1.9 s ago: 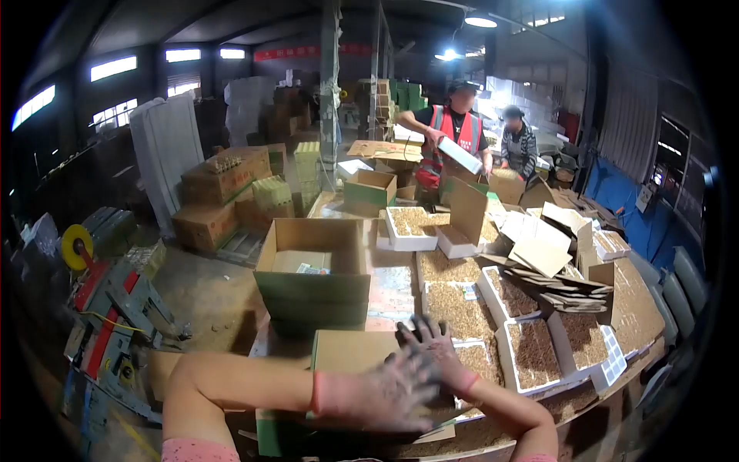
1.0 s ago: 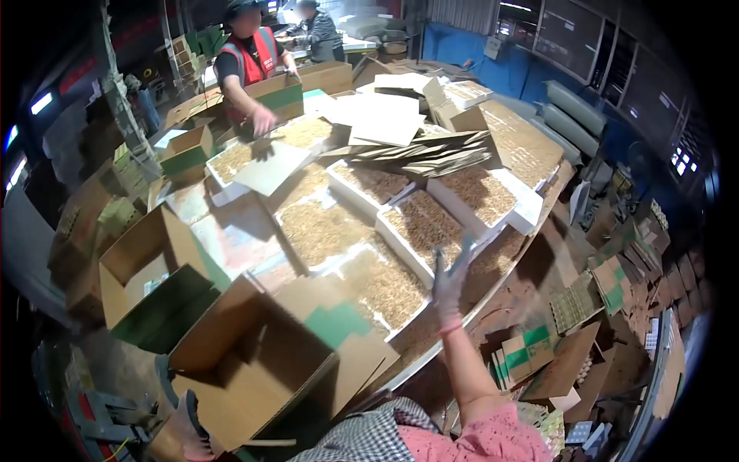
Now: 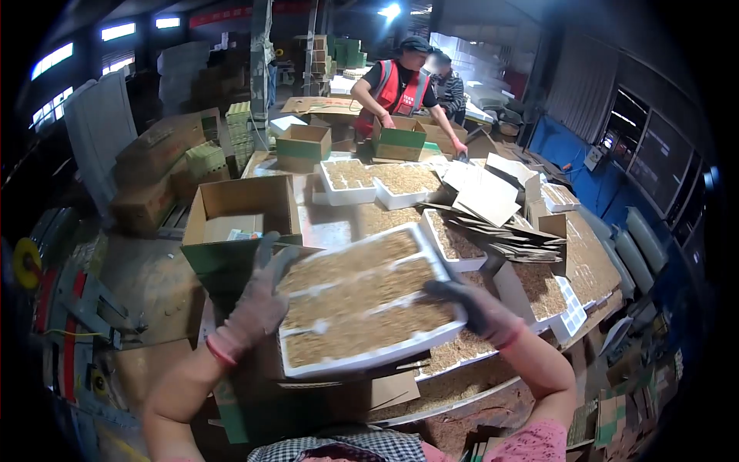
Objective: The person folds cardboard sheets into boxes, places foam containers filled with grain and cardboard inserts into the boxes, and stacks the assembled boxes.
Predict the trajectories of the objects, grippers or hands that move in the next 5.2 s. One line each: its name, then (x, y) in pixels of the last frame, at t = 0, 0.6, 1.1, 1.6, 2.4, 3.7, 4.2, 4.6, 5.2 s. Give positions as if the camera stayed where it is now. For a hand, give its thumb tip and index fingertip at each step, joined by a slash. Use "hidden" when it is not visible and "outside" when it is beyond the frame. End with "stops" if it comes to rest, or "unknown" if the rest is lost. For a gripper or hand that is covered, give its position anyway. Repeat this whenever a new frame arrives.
green and brown cardboard box: (318, 389) (279, 337) (298, 332) (298, 332) (298, 332) (298, 332) (343, 323) (337, 171) (245, 201)
green and brown cardboard box: (312, 410) (312, 410) (312, 410) (312, 410) (312, 410) (312, 410) (312, 410) (312, 410) (244, 362)
white foam tray of grain: (364, 300) (293, 336) (293, 336) (293, 336) (293, 336) hidden hidden hidden hidden
cardboard insert sheet: hidden hidden hidden (479, 203) (365, 212) (228, 191) stops
cardboard insert sheet: hidden hidden hidden hidden (344, 144) (372, 246) stops
small colorful packet: hidden hidden (330, 264) (258, 339) (258, 339) hidden hidden hidden hidden
left hand: (283, 293)/(294, 254) (216, 284)/(202, 256) (373, 260)/(381, 219) (242, 317)/(231, 279) (301, 239)/(300, 216) (229, 363)/(217, 337) (304, 357)/(276, 312) (217, 267)/(199, 238) (272, 428)/(283, 414)
right hand: (435, 282)/(418, 281) (398, 214)/(396, 205) (389, 246)/(383, 233) (442, 208)/(446, 201) (449, 165)/(432, 149) (354, 300)/(342, 277) (398, 311)/(396, 308) (391, 188)/(382, 183) (375, 278)/(368, 276)

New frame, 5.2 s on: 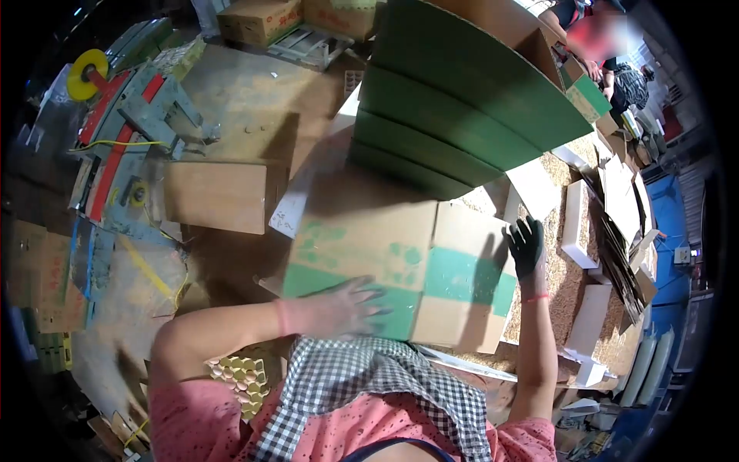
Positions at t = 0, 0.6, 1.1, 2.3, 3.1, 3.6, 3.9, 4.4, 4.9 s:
green and brown cardboard box: (398, 271) (387, 254) (446, 249) (412, 264) (401, 235) (396, 238) (408, 246) (471, 240) (471, 269)
white foam tray of grain: (537, 307) (537, 307) (537, 307) (537, 307) (537, 307) (516, 293) (531, 297) (597, 293) (386, 230)
left hand: (357, 340)/(377, 328) (300, 214)/(298, 205) (473, 275)/(498, 200) (472, 282)/(506, 198) (373, 190)/(391, 165) (361, 185)/(377, 167) (369, 201)/(390, 176) (497, 195)/(524, 167) (438, 216)/(460, 176)
right hand: (539, 225)/(527, 215) (521, 241)/(528, 224) (587, 274)/(635, 250) (513, 320)/(492, 311) (487, 291)/(509, 280) (515, 326)/(511, 342) (534, 338)/(534, 345) (611, 361)/(641, 326) (485, 244)/(481, 237)

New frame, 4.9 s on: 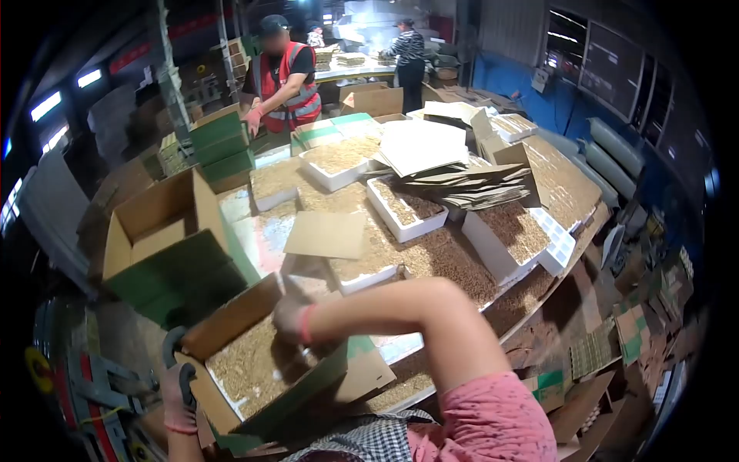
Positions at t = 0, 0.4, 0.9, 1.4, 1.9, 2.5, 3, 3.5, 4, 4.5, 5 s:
green and brown cardboard box: (263, 364) (259, 376) (334, 367) (339, 342) (350, 334) (349, 335) (223, 151) (145, 208) stops
green and brown cardboard box: (360, 367) (360, 367) (360, 367) (360, 367) (360, 367) (360, 367) (360, 367) (360, 367) (313, 313) (335, 317) (358, 335)
white foam tray of grain: (256, 370) (261, 394) (261, 394) (261, 394) hidden hidden hidden hidden hidden hidden hidden
cardboard insert sheet: (326, 234) (324, 234) (259, 262) (328, 339) (347, 352) (347, 352) hidden hidden hidden hidden hidden
left hand: (187, 363)/(185, 335) (184, 403)/(188, 397) (233, 368)/(233, 360) (297, 361)/(271, 323) (253, 370)/(242, 341) (326, 378)/(283, 345) (139, 286)/(126, 270) (163, 349)/(164, 339) (245, 359)/(187, 345) (234, 309)/(223, 284) (410, 353)/(422, 326)
right hand: (291, 331)/(290, 327) (331, 252)/(332, 233) (330, 296)/(303, 285) (381, 364)/(358, 366) (389, 334)/(349, 315) (394, 312)/(391, 303) (255, 160)/(247, 159) (352, 251)/(359, 234) (414, 237)/(410, 210) (429, 332)/(422, 315) (346, 230)/(350, 194)

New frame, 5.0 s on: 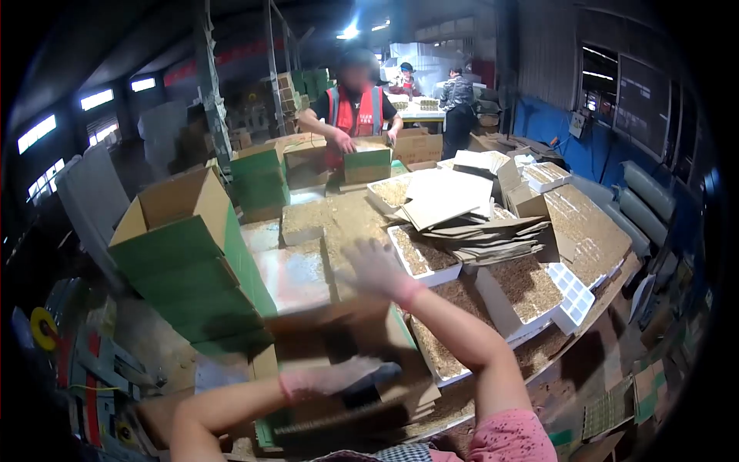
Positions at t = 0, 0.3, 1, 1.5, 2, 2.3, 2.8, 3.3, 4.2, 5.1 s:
green and brown cardboard box: (341, 370) (325, 371) (323, 380) (329, 370) (316, 359) (316, 419) (324, 366) (374, 324) (374, 324) (311, 373)
white foam tray of grain: (517, 295) (517, 295) (517, 295) (529, 325) (439, 337) (343, 361) (308, 374) (308, 374) (308, 374) hidden
cardboard insert sheet: hidden hidden hidden hidden hidden hidden hidden hidden (517, 238) (308, 372)
stack of cardboard sheets: (497, 239) (497, 239) (497, 239) (497, 239) (497, 239) (497, 239) (497, 239) (487, 226) (491, 251) (482, 256)
left hand: (378, 394)/(397, 372) (332, 357)/(318, 308) (256, 364)/(251, 339) (256, 358)/(264, 342) (284, 328)/(300, 301) (280, 348)/(284, 321) (249, 354)/(243, 331) (301, 275)/(297, 255) (358, 277)/(358, 250) (243, 352)/(230, 327)
right hand: (341, 274)/(350, 242) (391, 326)/(394, 304) (474, 329)/(485, 322) (559, 340)/(555, 332) (506, 377)/(505, 347) (385, 356)/(392, 322) (381, 336)/(387, 299) (511, 230)/(506, 212) (490, 256)/(503, 235) (357, 379)/(348, 378)

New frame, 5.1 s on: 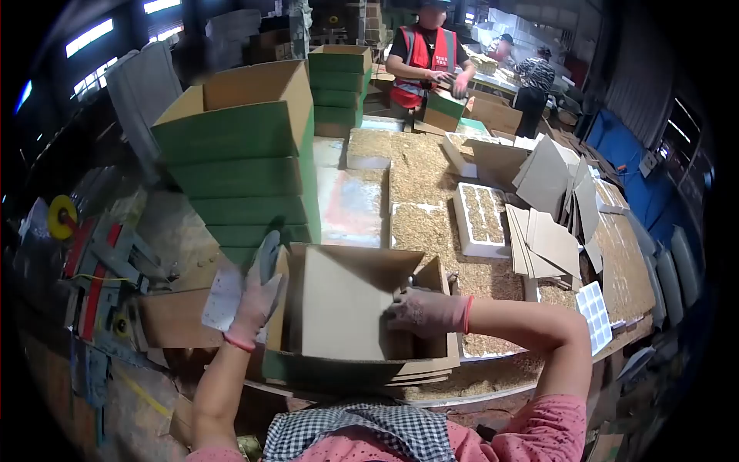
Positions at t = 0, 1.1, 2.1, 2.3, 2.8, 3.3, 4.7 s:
green and brown cardboard box: (356, 314) (367, 301) (231, 76) stops
green and brown cardboard box: (398, 372) (398, 372) (398, 372) (352, 321) (439, 287) (422, 301) (348, 321)
left hand: (287, 273)/(280, 240) (321, 318)/(305, 271) (193, 233)/(182, 217) (275, 291)/(278, 287) (306, 302)/(300, 256) (343, 284)/(340, 235) (292, 296)/(288, 260)
right hand: (399, 332)/(388, 329) (419, 305)/(417, 300) (424, 209)/(426, 205) (435, 279)/(446, 271) (457, 253)/(477, 218) (394, 314)/(398, 312) (484, 341)/(501, 326)

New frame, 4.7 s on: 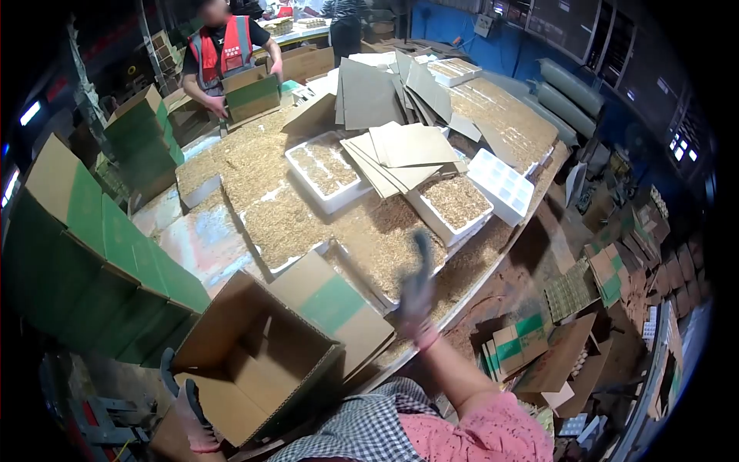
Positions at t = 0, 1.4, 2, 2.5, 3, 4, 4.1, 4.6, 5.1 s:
green and brown cardboard box: (256, 360) (256, 339) (248, 330) (248, 330) (248, 330) (255, 349) (259, 341) (266, 336) (267, 204)
white foam tray of grain: (387, 248) (261, 345) (278, 326) hidden hidden hidden hidden hidden hidden
cardboard insert sheet: (418, 146) (418, 146) (392, 147) hidden hidden (255, 357) stops
small colorful packet: hidden hidden (464, 152) (464, 152) (454, 140) (379, 136) (329, 155) (303, 193) (282, 226)
left hand: (193, 378)/(170, 349) (189, 365)/(182, 329) (194, 280)/(186, 244) unknown
right hand: (383, 298)/(392, 270) (295, 313)/(291, 293) (369, 172)/(375, 159) unknown

